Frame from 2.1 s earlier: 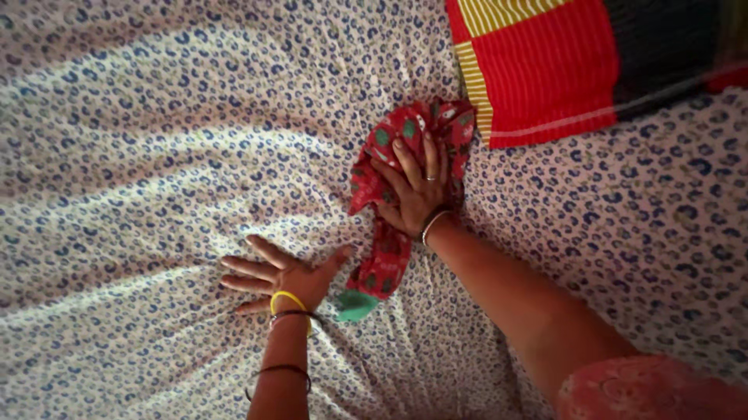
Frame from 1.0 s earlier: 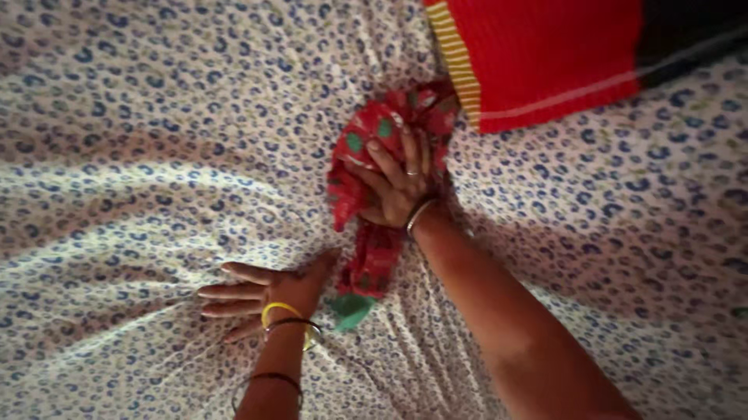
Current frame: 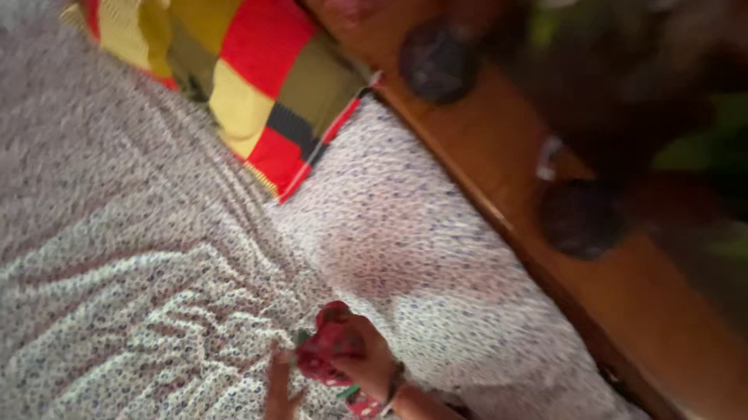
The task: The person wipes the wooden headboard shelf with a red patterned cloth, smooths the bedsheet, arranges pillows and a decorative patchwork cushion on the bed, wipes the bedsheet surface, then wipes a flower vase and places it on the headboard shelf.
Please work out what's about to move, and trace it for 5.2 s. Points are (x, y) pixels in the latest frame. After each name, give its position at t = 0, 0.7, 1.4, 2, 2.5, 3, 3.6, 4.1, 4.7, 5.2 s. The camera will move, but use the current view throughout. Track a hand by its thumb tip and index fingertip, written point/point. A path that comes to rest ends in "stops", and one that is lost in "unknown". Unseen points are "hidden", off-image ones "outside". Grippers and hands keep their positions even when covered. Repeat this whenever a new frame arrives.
red patterned cloth: (330, 350) (554, 271) outside hidden hidden hidden hidden hidden hidden hidden
dark vase with pink flowers: (625, 210) (603, 225) outside hidden hidden hidden hidden hidden hidden hidden
left hand: (296, 344)/(294, 324) (519, 349)/(477, 299) outside/(327, 338) unknown
right hand: (327, 362)/(330, 336) (572, 202)/(566, 203) outside/(267, 364) unknown

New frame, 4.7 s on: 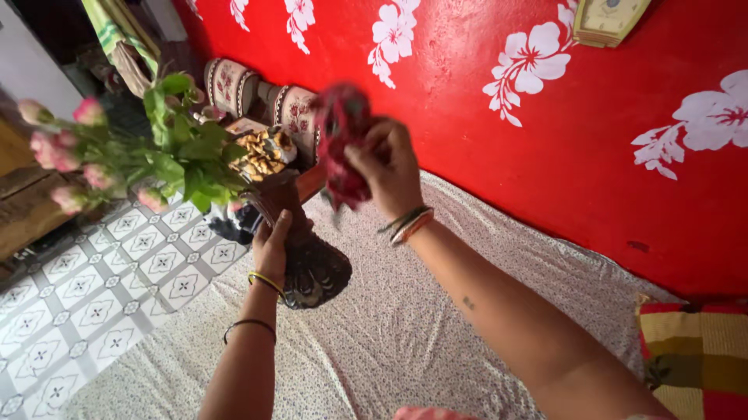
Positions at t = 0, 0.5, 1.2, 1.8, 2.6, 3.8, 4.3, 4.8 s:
red patterned cloth: (341, 146) (349, 223) (334, 232) (335, 259) (325, 232) (342, 195) (344, 159) (309, 165)
dark vase with pink flowers: (278, 210) (276, 189) (253, 215) (244, 215) (252, 211) (284, 139) (309, 142) (284, 124)
left hand: (285, 213)/(289, 207) (291, 200)/(281, 196) (285, 234)/(250, 212) (265, 238)/(247, 226) (275, 228)/(257, 214) (281, 149)/(289, 141) (310, 149)/(319, 136) (268, 136)/(287, 127)
right hand: (349, 157)/(367, 146) (352, 190)/(339, 190) (253, 191)/(269, 174) (291, 214)/(290, 201) (255, 195)/(260, 180) (341, 216)/(359, 186) (336, 126)/(348, 90) (308, 146)/(324, 111)

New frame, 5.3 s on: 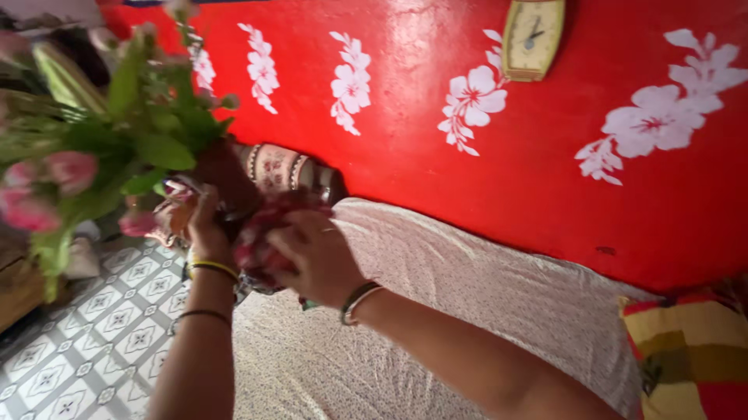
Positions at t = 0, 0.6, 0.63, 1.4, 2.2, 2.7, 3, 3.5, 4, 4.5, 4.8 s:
red patterned cloth: (271, 236) (263, 220) (263, 220) (284, 269) (278, 340) (289, 242) (174, 199) (230, 270) (197, 267) (307, 316) (214, 212)
dark vase with pink flowers: (228, 187) (239, 168) (239, 167) (203, 189) (163, 203) (157, 210) (186, 217) (159, 222) (175, 205) (215, 231) (225, 208)
left hand: (208, 188)/(222, 178) (223, 185)/(246, 175) (223, 186)/(247, 175) (190, 180)/(188, 174) (139, 214)/(187, 201) (163, 214)/(176, 195) (167, 195)/(190, 185) (124, 210)/(160, 200) (149, 215)/(182, 191) (198, 225)/(208, 216) (214, 219)/(224, 208)
right hand: (275, 269)/(274, 236) (252, 197)/(267, 168) (250, 190)/(264, 160) (290, 231)/(297, 224) (256, 234)/(219, 250) (272, 198)/(278, 176) (169, 231)/(182, 159) (244, 303)/(222, 272) (197, 258)/(188, 196) (307, 285)/(277, 264) (226, 241)/(225, 188)

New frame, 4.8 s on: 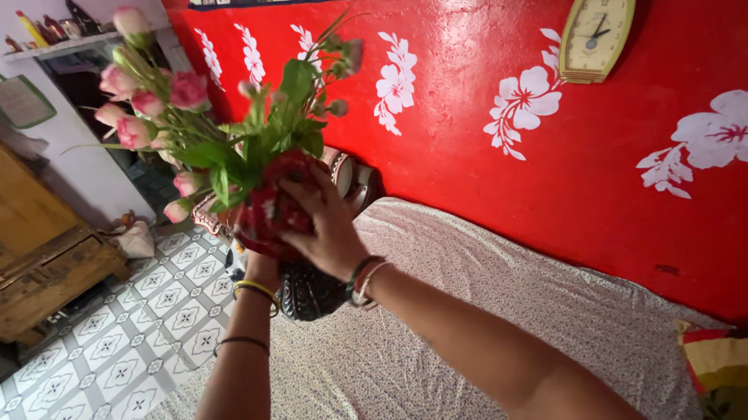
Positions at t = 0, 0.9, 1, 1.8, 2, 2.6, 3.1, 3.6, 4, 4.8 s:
red patterned cloth: (275, 208) (276, 250) (303, 275) (290, 241) (287, 262) (275, 185) (317, 240) (296, 189) (274, 204) (356, 270)
dark vase with pink flowers: (280, 204) (259, 215) (265, 229) (267, 246) (268, 246) (269, 254) (265, 255) (264, 260) (265, 264) (247, 253)
left hand: (269, 214)/(277, 204) (258, 221)/(254, 208) (257, 225)/(254, 216) (266, 249)/(257, 234) (253, 240)/(255, 232) (276, 247)/(267, 255) (276, 248)/(267, 258) (270, 253)/(260, 255) (266, 255)/(258, 257) (236, 242)/(239, 238)
right hand: (283, 235)/(286, 186) (286, 267)/(273, 228) (313, 288)/(292, 255) (297, 240)/(289, 203) (299, 262)/(281, 228) (296, 216)/(273, 182) (345, 213)/(312, 186) (313, 189)/(284, 164) (269, 229)/(248, 208) (374, 249)/(357, 233)

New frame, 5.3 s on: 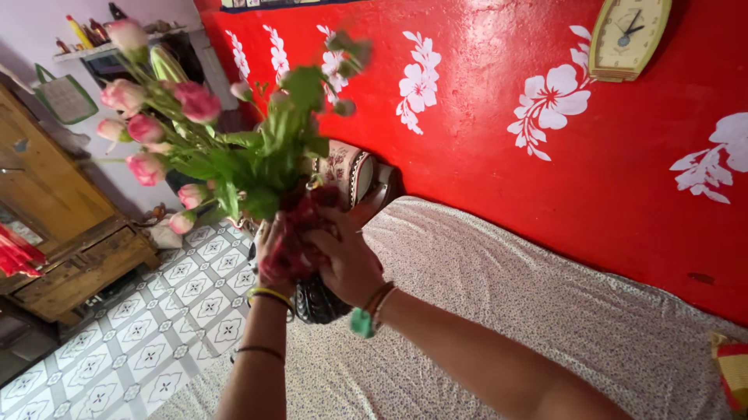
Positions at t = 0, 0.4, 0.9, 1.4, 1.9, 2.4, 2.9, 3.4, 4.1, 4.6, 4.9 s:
red patterned cloth: (298, 239) (303, 223) (302, 242) (287, 229) (308, 242) (317, 224) (320, 204) (291, 229) (331, 220) (336, 259) (396, 303)
dark vase with pink flowers: (286, 228) (289, 217) (281, 213) (281, 212) (279, 210) (297, 218) (306, 222) (304, 215) (297, 225) (299, 220) (306, 230)
left hand: (281, 217)/(291, 211) (279, 217)/(290, 207) (255, 214)/(282, 206) (260, 218)/(287, 200) (262, 206)/(282, 196) (284, 212)/(289, 206) (303, 219)/(299, 212) (301, 216)/(307, 198) (294, 217)/(295, 206) (287, 209)/(293, 199) (292, 214)/(298, 205)
right hand: (323, 259)/(307, 234) (324, 232)/(316, 207) (316, 221)/(308, 199) (298, 228)/(302, 201) (301, 286)/(305, 262) (319, 232)/(316, 206) (338, 209)/(332, 183) (323, 244)/(292, 224) (348, 196)/(336, 161) (341, 301)/(333, 280) (387, 237)/(398, 241)

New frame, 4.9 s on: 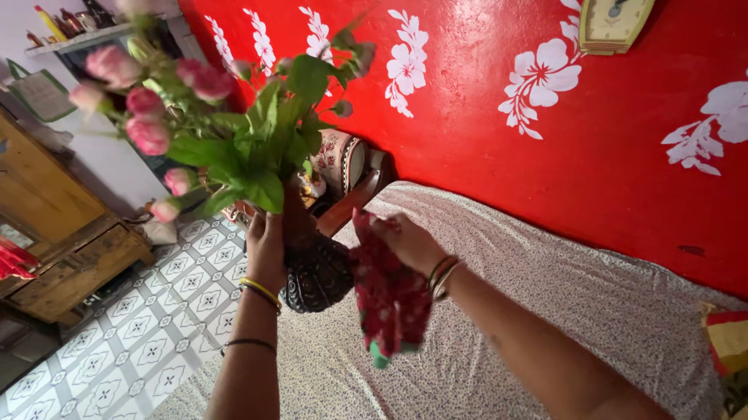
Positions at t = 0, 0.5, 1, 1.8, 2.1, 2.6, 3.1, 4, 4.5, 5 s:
red patterned cloth: (386, 292) (326, 232) (350, 225) (320, 248) (331, 230) (350, 246) (327, 227) (324, 210) (316, 205) (354, 281)
dark vase with pink flowers: (290, 222) (291, 216) (296, 220) (282, 196) (279, 189) (260, 177) (265, 180) (308, 210) (314, 206) (313, 216)
left hand: (274, 206)/(280, 197) (282, 203)/(285, 190) (302, 203)/(291, 188) (260, 187)/(277, 177) (246, 186)/(263, 168) (224, 175)/(238, 160) (233, 178)/(246, 167) (318, 204)/(322, 188) (288, 196)/(324, 178) (311, 210)/(306, 203)
right hand: (373, 226)/(386, 228) (309, 260)/(320, 225) (327, 266)/(345, 221) (338, 295)/(307, 257) (308, 261)/(315, 223) (328, 311)/(327, 286) (306, 271)/(312, 236) (318, 243)/(332, 210) (315, 232)/(332, 201) (356, 301)/(357, 268)

